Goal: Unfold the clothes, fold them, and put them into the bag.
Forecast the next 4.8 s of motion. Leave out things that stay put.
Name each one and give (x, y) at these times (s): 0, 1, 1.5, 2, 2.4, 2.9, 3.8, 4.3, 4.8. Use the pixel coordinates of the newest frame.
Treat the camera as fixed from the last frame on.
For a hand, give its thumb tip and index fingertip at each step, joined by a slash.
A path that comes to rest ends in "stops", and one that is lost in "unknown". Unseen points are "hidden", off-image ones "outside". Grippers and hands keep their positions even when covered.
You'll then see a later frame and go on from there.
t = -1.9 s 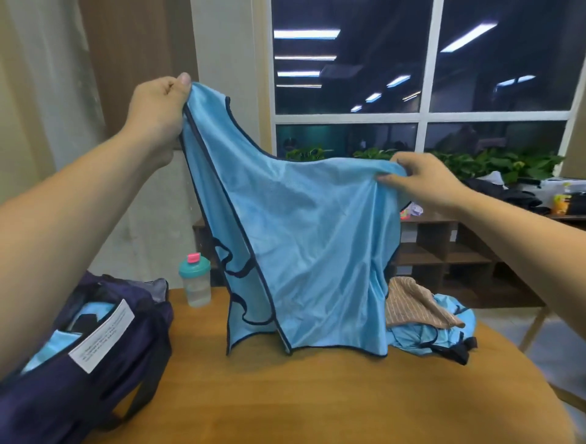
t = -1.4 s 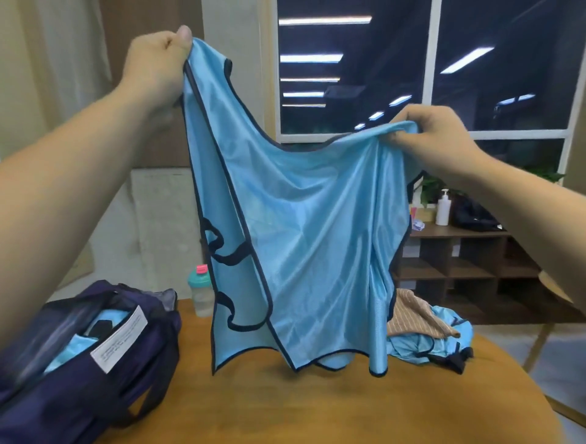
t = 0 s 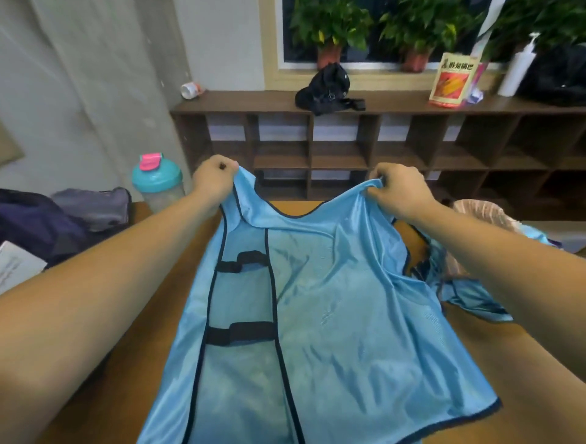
light blue sports vest with black trim: (311, 316) (312, 314) (320, 316) (322, 319) (317, 327) (310, 338) (297, 388) (298, 360) (307, 345)
left hand: (234, 163)/(236, 172) (223, 276)/(220, 256) (217, 329)/(237, 311) (212, 356)/(222, 355) (181, 367)/(188, 367) (184, 382)/(157, 399) outside (179, 378)/(180, 387) (257, 276)/(237, 289)
right hand: (365, 189)/(372, 189) (312, 324)/(304, 286) (316, 359)/(312, 308) (315, 363)/(336, 358) (314, 357)/(329, 363) (295, 384)/(327, 390) (228, 398)/(230, 379) (252, 426)/(245, 403) outside/(318, 441)

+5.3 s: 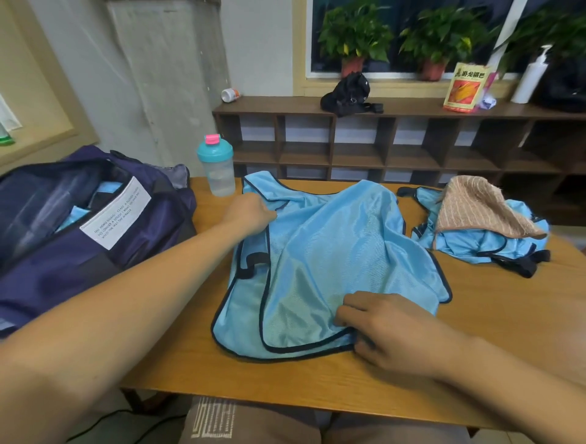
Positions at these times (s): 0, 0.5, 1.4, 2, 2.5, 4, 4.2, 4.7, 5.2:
light blue sports vest with black trim: (330, 264) (323, 265) (320, 268) (313, 267) (339, 270) stops
left hand: (268, 215)/(260, 221) (231, 228)/(223, 227) (258, 197)/(258, 189) (270, 204)/(262, 197) (266, 194)/(266, 190) (255, 196)/(249, 190) (249, 200)/(249, 187) (272, 180)/(259, 185) (278, 172)/(279, 185)
right hand: (359, 338)/(344, 329) (333, 357)/(332, 351) (333, 224)/(336, 217) (333, 232)/(339, 221) (350, 220)/(362, 217) (289, 207)/(287, 202) (285, 212)/(283, 208) stops

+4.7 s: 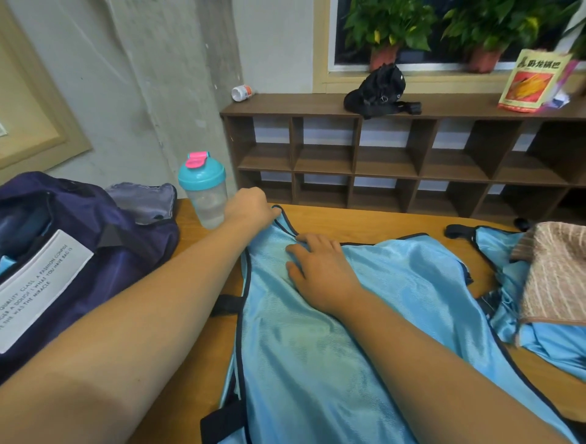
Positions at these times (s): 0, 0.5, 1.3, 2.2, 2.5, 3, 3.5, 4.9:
light blue sports vest with black trim: (362, 339) (358, 339) (353, 352) (365, 331) stops
left hand: (277, 208)/(260, 215) (285, 197)/(286, 213) (305, 209)/(299, 200) (401, 245)/(392, 230) (392, 240)/(381, 210) (402, 246)/(401, 245) (408, 250)/(408, 250) (410, 262)/(414, 253)
right hand: (290, 261)/(292, 250) (291, 261)/(290, 253) (357, 244)/(348, 237) (442, 237)/(450, 236) (456, 209)/(441, 182) (431, 225)/(449, 232) (432, 213)/(446, 226) (388, 219)/(391, 214)

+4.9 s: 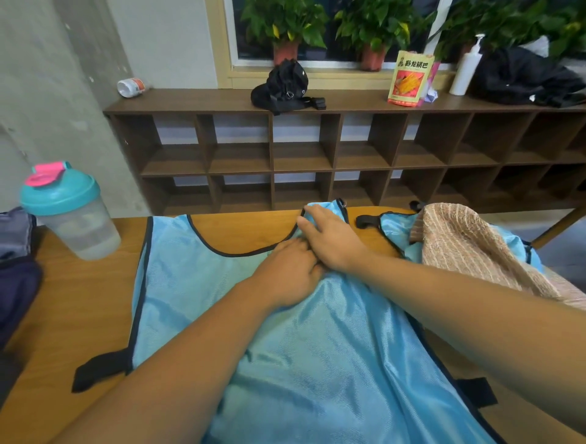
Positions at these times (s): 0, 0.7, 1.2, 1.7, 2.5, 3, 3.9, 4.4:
light blue sports vest with black trim: (293, 339) (287, 367) outside outside outside outside outside outside
left hand: (326, 259)/(330, 249) (279, 289)/(281, 259) outside outside outside outside outside outside
right hand: (300, 218)/(305, 211) (314, 236)/(315, 224) outside/(409, 442) outside outside outside outside outside

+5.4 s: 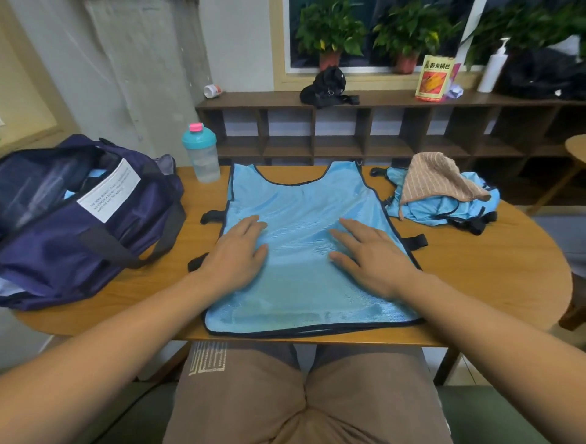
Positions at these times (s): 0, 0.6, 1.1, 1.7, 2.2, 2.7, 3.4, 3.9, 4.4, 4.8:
light blue sports vest with black trim: (307, 245) (305, 248) (302, 253) (302, 248) (305, 253) (305, 245) (305, 241) (308, 255) (308, 265) (306, 268)
left hand: (264, 243)/(264, 222) (260, 246)/(247, 227) (280, 217)/(272, 201) (256, 179)/(253, 176) (251, 169)/(246, 162) (243, 147)/(247, 145) (249, 132)/(248, 118) (226, 206)/(225, 202) (233, 304)/(229, 297) (218, 318)/(219, 309)
right hand: (334, 253)/(333, 229) (348, 249)/(373, 228) (321, 217)/(333, 201) (337, 171)/(337, 168) (346, 162)/(348, 161) (346, 141)/(345, 138) (355, 138)/(349, 126) (388, 211)/(388, 210) (408, 299)/(396, 296) (417, 309)/(403, 306)

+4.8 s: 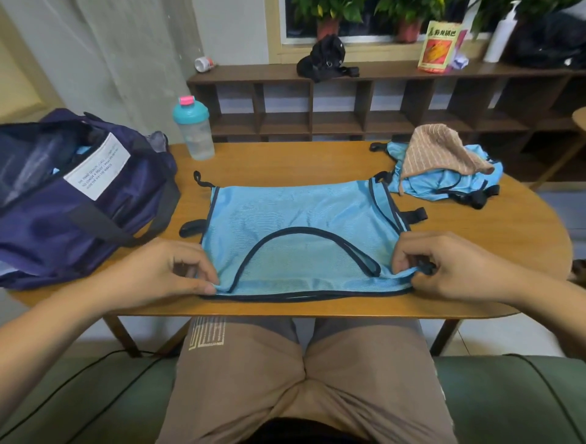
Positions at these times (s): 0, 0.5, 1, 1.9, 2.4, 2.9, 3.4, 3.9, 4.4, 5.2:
light blue sports vest with black trim: (304, 243) (304, 241) (300, 242) (293, 252) (306, 227) (302, 220) (302, 220) (303, 222) (302, 207) (301, 199)
left hand: (215, 293)/(216, 285) (246, 214)/(250, 196) (270, 215)/(253, 195) (299, 179)/(284, 179) (356, 187)/(349, 179) (312, 249)/(314, 240) (282, 292)/(287, 281) (243, 289)/(254, 282) (240, 201)/(252, 199) (251, 165)/(254, 162)
right hand: (415, 282)/(402, 279) (354, 224)/(350, 211) (332, 206)/(346, 187) (356, 241)/(378, 241) (329, 263)/(353, 264) (356, 293)/(357, 282) (370, 281)/(363, 273) (382, 282)/(376, 275) (373, 192)/(362, 185) (344, 162)/(349, 148)

